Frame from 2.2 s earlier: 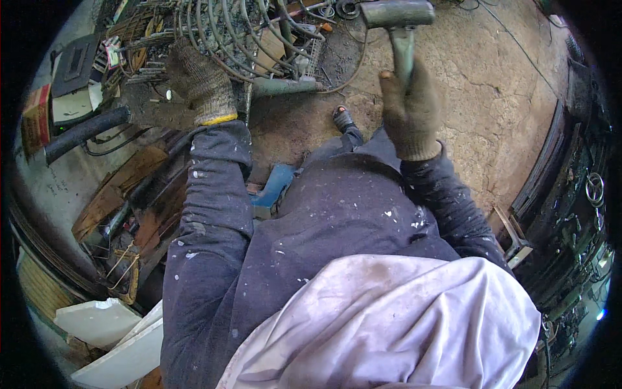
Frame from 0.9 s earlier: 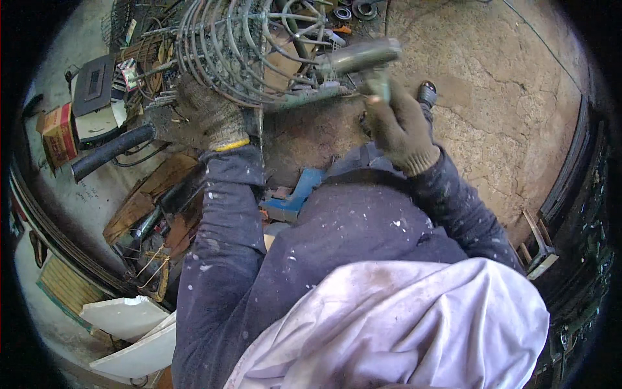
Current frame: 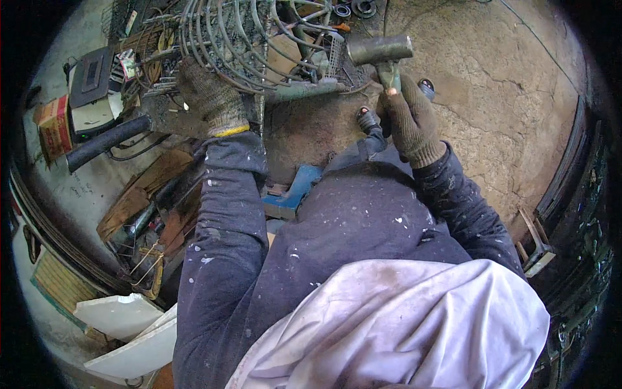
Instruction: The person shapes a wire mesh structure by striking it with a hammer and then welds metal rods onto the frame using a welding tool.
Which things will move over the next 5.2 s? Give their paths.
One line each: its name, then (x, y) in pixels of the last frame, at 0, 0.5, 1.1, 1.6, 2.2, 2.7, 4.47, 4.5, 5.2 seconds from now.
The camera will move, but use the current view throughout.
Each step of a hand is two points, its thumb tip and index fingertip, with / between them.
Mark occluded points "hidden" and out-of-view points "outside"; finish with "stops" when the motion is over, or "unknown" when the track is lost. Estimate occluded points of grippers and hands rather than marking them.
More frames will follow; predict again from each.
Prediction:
steel hammer: (389, 74) (399, 57) (356, 73) (403, 55) (365, 75) (389, 59) (400, 55) (400, 58) (403, 102)
curved wire cage frame: (251, 39) (250, 41) (244, 41) (242, 42) (241, 44) (239, 44) (243, 51) (243, 54) (258, 26)
left hand: (215, 59)/(190, 53) (224, 62)/(189, 56) (215, 64)/(186, 59) (217, 62)/(186, 56) (208, 59)/(192, 53) (203, 68)/(189, 62) (197, 87)/(188, 80) (200, 85)/(189, 78) (206, 52)/(204, 51)
right hand: (390, 87)/(378, 79) (396, 72)/(379, 69) (370, 83)/(362, 75) (396, 72)/(380, 66) (369, 86)/(363, 85) (388, 71)/(375, 68) (408, 71)/(399, 60) (409, 73)/(402, 62) (388, 123)/(393, 102)

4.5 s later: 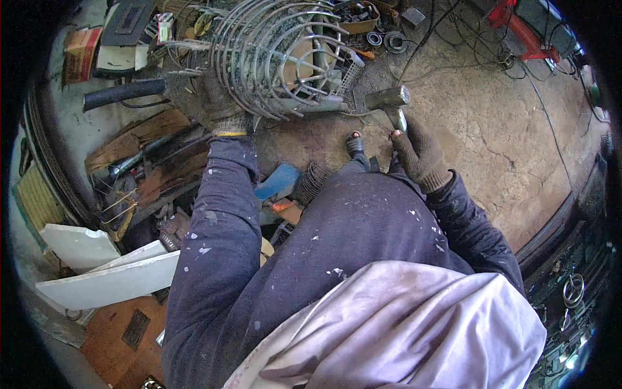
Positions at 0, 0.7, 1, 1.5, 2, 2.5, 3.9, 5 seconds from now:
steel hammer: (396, 117) (382, 153) (355, 157) (336, 151) (326, 136) (310, 157) (332, 139) (344, 160)
curved wire cage frame: (272, 58) (291, 43) (283, 55) (290, 54) (285, 60) (292, 55) (288, 56) (285, 47)
left hand: (226, 73)/(220, 61) (242, 48)/(241, 42) (249, 53)/(240, 43) (253, 44)/(251, 38) (249, 39)/(250, 40) (255, 40)/(251, 36) (243, 45)/(249, 42) (245, 43)/(250, 38)
right hand: (396, 133)/(396, 119) (363, 164)/(375, 149) (347, 167)/(360, 150) (330, 162)/(341, 138) (321, 152)/(331, 129) (315, 168)/(317, 143) (329, 151)/(338, 132) (336, 172)/(348, 154)

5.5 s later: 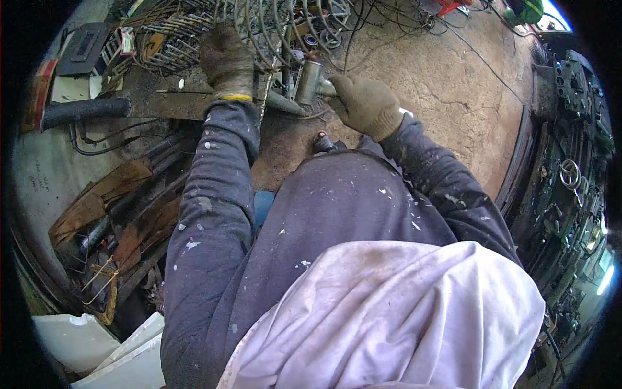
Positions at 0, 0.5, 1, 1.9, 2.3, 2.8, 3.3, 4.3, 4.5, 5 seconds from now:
steel hammer: (324, 88) (338, 112) (395, 132) (442, 100) (407, 5) outside outside outside stops
left hand: (231, 21)/(225, 26) (230, 23)/(221, 28) (228, 20)/(225, 31) (322, 43)/(311, 41) (585, 146)/(584, 122) unknown
right hand: (327, 105)/(334, 88) (340, 120)/(344, 102) (392, 138)/(400, 131) (439, 109)/(442, 104) (408, 26)/(403, 26) outside outside outside outside (203, 26)/(201, 31)

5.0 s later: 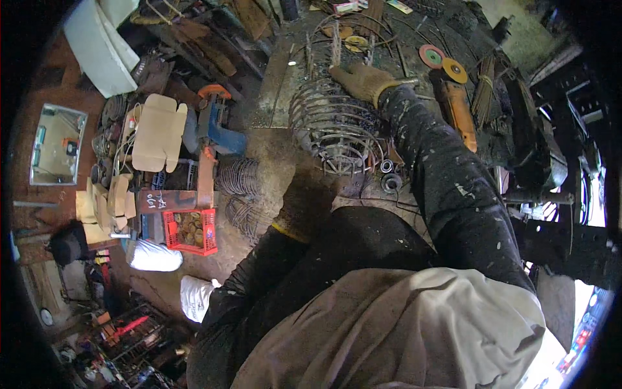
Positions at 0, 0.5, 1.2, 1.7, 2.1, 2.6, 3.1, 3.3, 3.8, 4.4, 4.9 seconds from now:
curved wire cage frame: (336, 115) (338, 117) (343, 89) (342, 88) (342, 68) (356, 92) (349, 91) (352, 71) (351, 65) (347, 60) (338, 80)
left hand: (332, 172)/(341, 157) (335, 173)/(337, 159) (323, 151)/(320, 139) (259, 98)/(278, 91) (250, 64)/(270, 56) (276, 96)/(299, 87) (261, 99)/(289, 87) (247, 78)/(275, 71) (240, 68)/(265, 62) (226, 72)/(279, 54) (263, 137)/(272, 138)
right hand: (331, 73)/(340, 71) (347, 74)/(335, 67) (383, 37)/(389, 36) (364, 38)/(350, 29) (382, 25)/(373, 7) (385, 29)/(367, 6) (380, 26)/(359, 10) (393, 18)/(377, 9) (407, 21)/(394, 24) (383, 18)/(383, 16) (379, 46)/(382, 45)

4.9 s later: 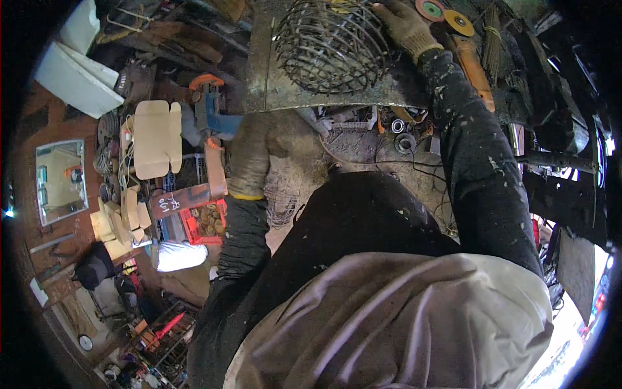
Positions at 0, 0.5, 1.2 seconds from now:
left hand: (258, 123)/(269, 121) (324, 164)/(324, 167) (369, 160)/(368, 146)
right hand: (370, 4)/(373, 2) (442, 97)/(464, 83) (473, 133)/(472, 131)

